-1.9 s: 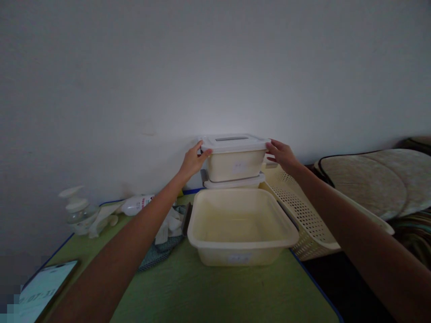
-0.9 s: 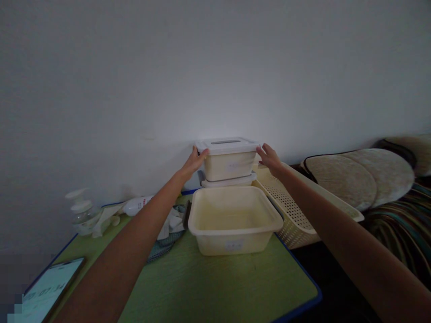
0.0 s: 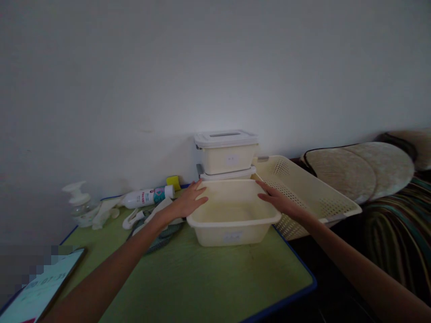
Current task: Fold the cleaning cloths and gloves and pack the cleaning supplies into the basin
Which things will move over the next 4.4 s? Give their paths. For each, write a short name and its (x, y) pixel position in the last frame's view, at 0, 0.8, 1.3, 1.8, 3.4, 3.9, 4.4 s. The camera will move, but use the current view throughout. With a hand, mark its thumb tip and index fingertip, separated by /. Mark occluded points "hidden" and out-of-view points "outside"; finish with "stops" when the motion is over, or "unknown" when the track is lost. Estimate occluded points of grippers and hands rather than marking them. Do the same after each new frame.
left hand: (209, 198)/(209, 192) (198, 195)/(190, 185) (176, 200)/(198, 198) (200, 239)/(206, 218) (190, 220)/(201, 204) stops
right hand: (257, 194)/(252, 182) (272, 192)/(258, 188) unknown

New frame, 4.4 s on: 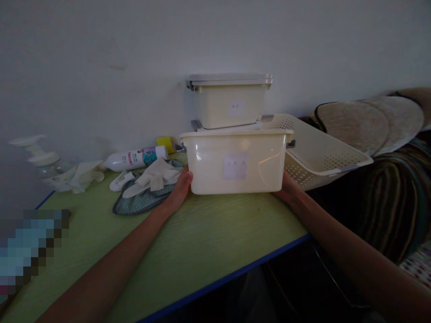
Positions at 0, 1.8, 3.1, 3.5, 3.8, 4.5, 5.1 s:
grey-green cleaning cloth: (141, 197) (141, 197) (141, 197) (141, 197) (152, 196) (151, 200) (151, 204)
left hand: (188, 171)/(201, 164) (213, 189)/(207, 176) unknown
right hand: (267, 154)/(257, 156) (275, 158)/(268, 156) (293, 192)/(295, 189) (204, 234)/(187, 236) (163, 196)/(155, 185) (155, 199)/(157, 189) (162, 198)/(159, 192)

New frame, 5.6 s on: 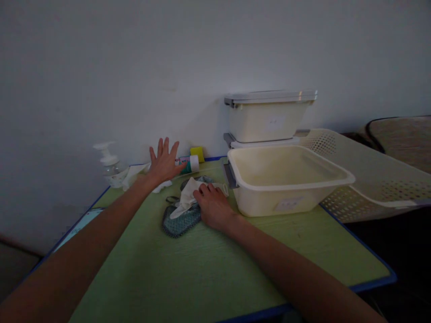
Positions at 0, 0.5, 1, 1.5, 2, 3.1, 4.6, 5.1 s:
white disinfectant bottle with teal label: (180, 165) (177, 166) (181, 168) (180, 168) (175, 169) (175, 167) (173, 186) (188, 183)
left hand: (185, 161)/(176, 143) (189, 166)/(182, 156) (184, 160)/(185, 161) (181, 168)/(179, 162) (179, 191)/(176, 179) (175, 192)/(182, 183) (188, 196)/(152, 168) (197, 207)/(181, 173)
right hand: (202, 204)/(196, 198) (201, 204)/(195, 197) (202, 204)/(196, 197) (189, 202)/(196, 198) (192, 194)/(198, 185) (183, 177)/(191, 159) (176, 230)/(189, 183) (178, 227)/(192, 183)

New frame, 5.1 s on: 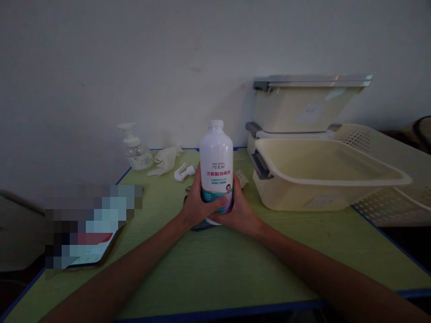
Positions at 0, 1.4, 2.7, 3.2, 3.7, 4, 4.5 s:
open cream plastic basin: (321, 175) (321, 175) (321, 175) (321, 175) (321, 175) (321, 175) (329, 183)
white disinfectant bottle with teal label: (217, 170) (214, 172) (210, 179) (233, 182) (276, 132) (336, 74) (319, 131)
left hand: (226, 196)/(208, 160) (225, 192)/(211, 170) (233, 207)/(221, 187) (215, 209)/(221, 176) (221, 207)/(228, 184) (243, 206)/(254, 188) (332, 193)/(297, 189)
right hand: (207, 214)/(220, 171) (207, 213)/(220, 169) (215, 219)/(221, 169) (213, 211)/(235, 176) (249, 196)/(267, 141) (306, 139)/(315, 82) (323, 159)/(315, 126)

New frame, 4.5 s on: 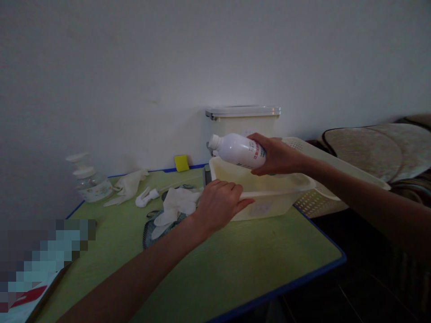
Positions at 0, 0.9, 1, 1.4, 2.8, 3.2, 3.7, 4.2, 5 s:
open cream plastic basin: (261, 188) (254, 200) (254, 200) (254, 200) (254, 200) (255, 202) (254, 205) (263, 201) (263, 201)
white disinfectant bottle with teal label: (244, 151) (237, 184) (236, 185) (237, 193) (239, 200) (239, 200) (244, 197) stops
left hand: (256, 198)/(237, 197) (244, 216)/(222, 221) (244, 216)/(222, 220) (243, 213)/(223, 220) (243, 207)/(227, 217) (240, 209)/(228, 218) (237, 210)/(231, 213) (177, 166)/(180, 162) (164, 189)/(164, 187)
right hand: (253, 170)/(245, 146) (252, 195)/(238, 177) (252, 196)/(237, 177) (252, 201)/(235, 186) (256, 210)/(236, 190) (255, 213)/(236, 191) (241, 175)/(236, 175) (166, 251)/(177, 258) (161, 260)/(162, 236)

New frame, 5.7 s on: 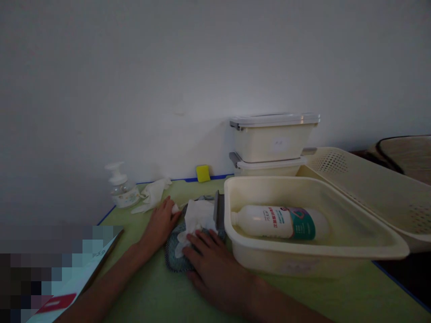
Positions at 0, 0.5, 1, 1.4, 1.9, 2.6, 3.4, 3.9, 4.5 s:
white spray nozzle with dip tube: (174, 210) (160, 208) (153, 217) (156, 219) (170, 239) (164, 249) (160, 248) (203, 237) (266, 191)
left hand: (177, 212)/(176, 207) (163, 207)/(168, 212) (154, 203)/(166, 211) (173, 228)/(174, 217) (171, 254)/(186, 222) (169, 268)/(183, 242) (172, 247)/(182, 219) (200, 223)/(208, 196) (242, 187)/(246, 186)
right hand: (187, 273)/(183, 254) (187, 270)/(180, 251) (191, 276)/(183, 238) (191, 275)/(184, 234) (189, 269)/(191, 224) (193, 253)/(182, 250) (220, 268)/(212, 248) (423, 208)/(425, 209) (394, 215)/(382, 220)

